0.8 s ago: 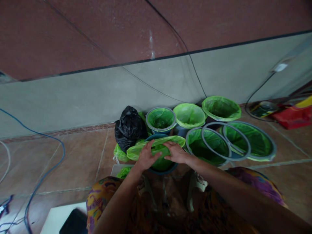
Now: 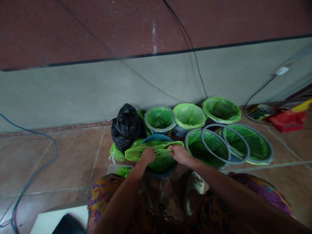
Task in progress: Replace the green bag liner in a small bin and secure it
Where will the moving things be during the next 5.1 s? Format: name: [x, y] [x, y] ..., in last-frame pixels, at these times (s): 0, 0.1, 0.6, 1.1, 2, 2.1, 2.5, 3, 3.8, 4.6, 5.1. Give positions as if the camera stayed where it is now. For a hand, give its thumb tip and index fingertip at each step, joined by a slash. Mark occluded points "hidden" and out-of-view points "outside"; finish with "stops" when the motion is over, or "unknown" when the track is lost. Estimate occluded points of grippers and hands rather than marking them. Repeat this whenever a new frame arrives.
left hand: [154, 153]/[155, 152] [155, 152]/[156, 151] [157, 154]/[160, 150] [157, 161]/[160, 159] [149, 152]/[150, 152] unknown
right hand: [171, 152]/[168, 153] [171, 151]/[169, 150] [161, 158]/[157, 156] [162, 152]/[162, 154] [161, 157]/[163, 157] [162, 157]/[163, 157] [166, 144]/[164, 140] [163, 135]/[163, 135] [168, 128]/[166, 135] [173, 123]/[173, 120] [165, 142]/[165, 139]

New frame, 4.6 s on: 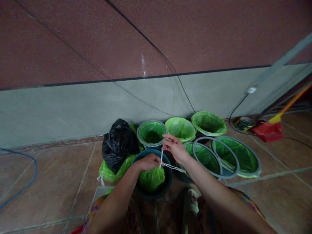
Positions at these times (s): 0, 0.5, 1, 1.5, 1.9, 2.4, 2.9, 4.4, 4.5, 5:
left hand: [162, 167]/[164, 168] [158, 153]/[156, 161] [159, 152]/[159, 157] [157, 159]/[161, 160] [158, 156]/[159, 158] [155, 152]/[156, 156] [153, 151]/[153, 155] [159, 150]/[159, 153] [159, 150]/[159, 153] [155, 152]/[156, 155]
right hand: [162, 140]/[163, 136] [157, 158]/[157, 155] [164, 153]/[162, 157] [161, 158]/[158, 159] [159, 159]/[157, 157] [165, 153]/[163, 155] [165, 146]/[165, 152] [156, 157]/[154, 152] [156, 157]/[155, 151] [159, 156]/[155, 155]

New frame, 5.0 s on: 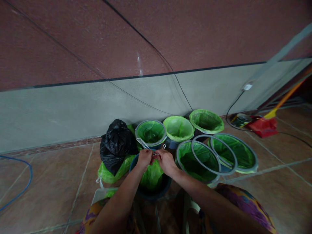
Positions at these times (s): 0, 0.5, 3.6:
right hand: [158, 156]/[154, 156] [160, 155]/[156, 157] [149, 163]/[146, 149]

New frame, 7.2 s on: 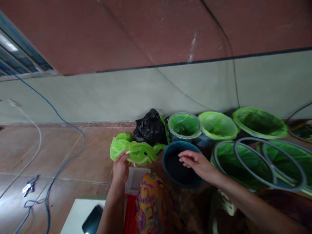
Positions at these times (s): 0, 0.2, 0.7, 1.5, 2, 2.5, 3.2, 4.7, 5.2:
empty green bin liner: hidden [162, 140] [193, 143] [203, 146] [204, 153] [193, 153] [195, 148] [187, 143] [198, 143]
right hand: [181, 158]/[178, 158] [192, 153]/[189, 142] [221, 137]/[213, 137] [212, 145]/[209, 138] [204, 143]/[198, 141] [208, 140]/[206, 139] [210, 135]/[212, 127] [199, 156]/[199, 148] [245, 135]/[241, 135]

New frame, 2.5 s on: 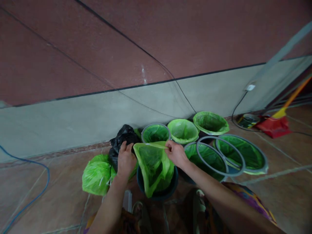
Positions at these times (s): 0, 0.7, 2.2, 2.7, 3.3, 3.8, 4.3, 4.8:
empty green bin liner: [155, 165] [155, 160] [149, 157] [156, 155] [164, 159] [154, 154] [152, 158] [151, 159]
left hand: [134, 152]/[136, 146] [145, 144]/[147, 145] [126, 141]/[128, 141] [117, 144]/[117, 146] [148, 155]/[147, 153] [134, 149]/[136, 148] [137, 146]/[140, 145] [136, 141]/[144, 141]
right hand: [168, 149]/[166, 149] [165, 146]/[168, 137] [164, 166]/[164, 158] [189, 140]/[189, 140] [185, 137]/[185, 137] [183, 137]/[183, 134] [171, 153]/[171, 147] [163, 161]/[166, 148]

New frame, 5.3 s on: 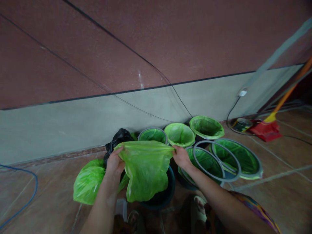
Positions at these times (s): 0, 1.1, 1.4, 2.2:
empty green bin liner: [147, 168] [153, 163] [149, 166] [146, 168]
left hand: [126, 146]/[128, 145] [110, 149]/[111, 147] [100, 147]/[103, 150] [101, 147]/[104, 150]
right hand: [174, 151]/[170, 150] [188, 144]/[186, 145] [185, 147]/[185, 147] [186, 147]/[186, 148]

